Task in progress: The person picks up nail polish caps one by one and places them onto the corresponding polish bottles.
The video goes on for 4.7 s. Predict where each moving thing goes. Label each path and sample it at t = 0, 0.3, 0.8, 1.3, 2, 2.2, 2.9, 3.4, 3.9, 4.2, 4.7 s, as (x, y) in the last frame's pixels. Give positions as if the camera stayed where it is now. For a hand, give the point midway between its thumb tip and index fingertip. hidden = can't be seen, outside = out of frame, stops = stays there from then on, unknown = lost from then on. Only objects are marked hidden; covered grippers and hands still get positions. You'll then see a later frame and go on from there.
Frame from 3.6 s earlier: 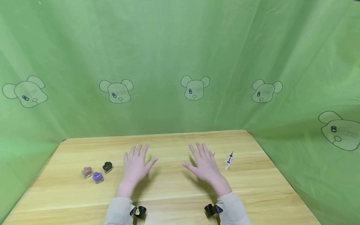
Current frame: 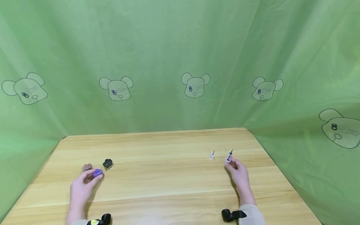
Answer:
purple nail polish bottle: (98, 173) (98, 173) (102, 171) (109, 168) (124, 165) (129, 165) (143, 163) (150, 157) (157, 157) (158, 157) (161, 157)
white cap with purple brush: (227, 162) (227, 162) (227, 161) (228, 161) (225, 156) (223, 155) (206, 155) (194, 153) (188, 151) (187, 152) (187, 157)
left hand: (110, 171) (111, 172) (115, 170) (121, 167) (136, 164) (140, 163) (155, 162) (163, 157) (169, 156) (170, 156) (173, 157)
right hand: (235, 160) (235, 161) (235, 161) (236, 160) (232, 155) (230, 154) (214, 155) (202, 154) (196, 150) (196, 152) (194, 156)

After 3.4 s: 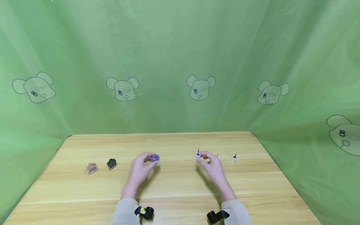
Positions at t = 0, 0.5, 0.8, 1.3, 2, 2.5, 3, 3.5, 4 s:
purple nail polish bottle: (155, 158) (162, 158) (163, 158) (165, 159) (170, 161) (171, 162) (172, 162) (175, 164) (177, 165)
white cap with purple brush: (198, 156) (192, 153) (192, 154) (191, 159) (190, 160) (189, 160) (189, 161) stops
left hand: (166, 158) (173, 158) (174, 158) (176, 159) (181, 160) (183, 161) (184, 162) (186, 163) (189, 164)
right hand: (205, 156) (199, 152) (199, 154) (198, 158) (196, 160) (195, 161) stops

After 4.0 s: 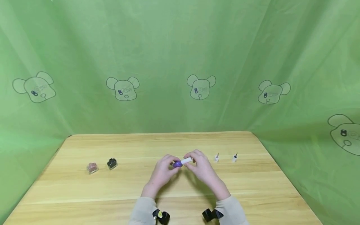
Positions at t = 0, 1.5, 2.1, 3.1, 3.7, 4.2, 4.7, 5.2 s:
purple nail polish bottle: (178, 164) (183, 164) stops
left hand: (189, 164) (195, 163) stops
right hand: (193, 161) (195, 151) (198, 156) (195, 152) (198, 156) (197, 151) (195, 153) (197, 156)

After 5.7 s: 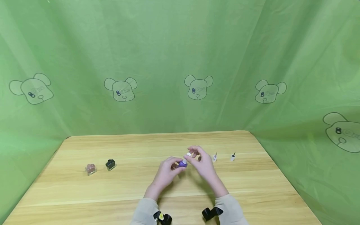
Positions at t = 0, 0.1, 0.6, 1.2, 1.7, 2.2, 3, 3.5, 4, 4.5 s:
purple nail polish bottle: (183, 164) (182, 164) (181, 163) (182, 165) (182, 164) (182, 164) (184, 165) (183, 165) (176, 160) (161, 155)
white cap with purple brush: (187, 157) (186, 157) (186, 157) (187, 158) (186, 158) (186, 157) (188, 158) (188, 158) (179, 153) (163, 149)
left hand: (193, 163) (192, 163) (192, 162) (193, 164) (192, 163) (192, 163) (193, 165) (193, 165) (187, 159) (172, 154)
right hand: (195, 152) (195, 150) (193, 152) (195, 156) (194, 150) (193, 154) (196, 157) (196, 156) (201, 149) (215, 142)

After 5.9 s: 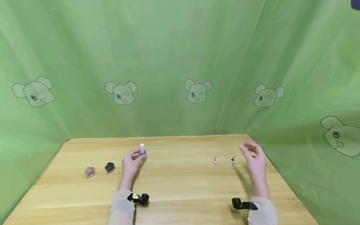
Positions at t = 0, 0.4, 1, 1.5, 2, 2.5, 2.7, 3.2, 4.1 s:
left hand: (153, 152) (152, 149) (152, 147) (152, 148) (152, 148) (150, 147) (150, 149) (150, 154) (135, 155)
right hand: (251, 143) (249, 147) (244, 156) (241, 159) (241, 159) (240, 160) (240, 160) (239, 161) (242, 155)

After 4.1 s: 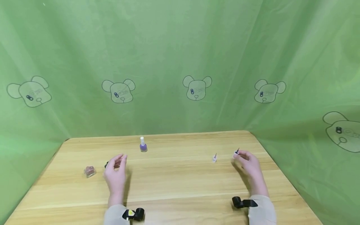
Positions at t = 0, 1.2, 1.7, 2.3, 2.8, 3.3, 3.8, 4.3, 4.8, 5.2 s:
black nail polish bottle: (107, 165) (107, 165) (110, 166) (114, 165) (126, 161) (142, 160) (156, 161) (166, 163) (173, 166) (175, 167)
white cap with black brush: (236, 154) (218, 149) (207, 151) (197, 156) (193, 159) (191, 161) stops
left hand: (134, 154) (119, 160) (120, 163) (125, 162) (137, 159) (153, 158) (168, 159) (178, 162) (185, 165) (187, 165)
right hand: (242, 152) (226, 146) (215, 149) (205, 154) (201, 157) (199, 159) (197, 160) (196, 161) stops

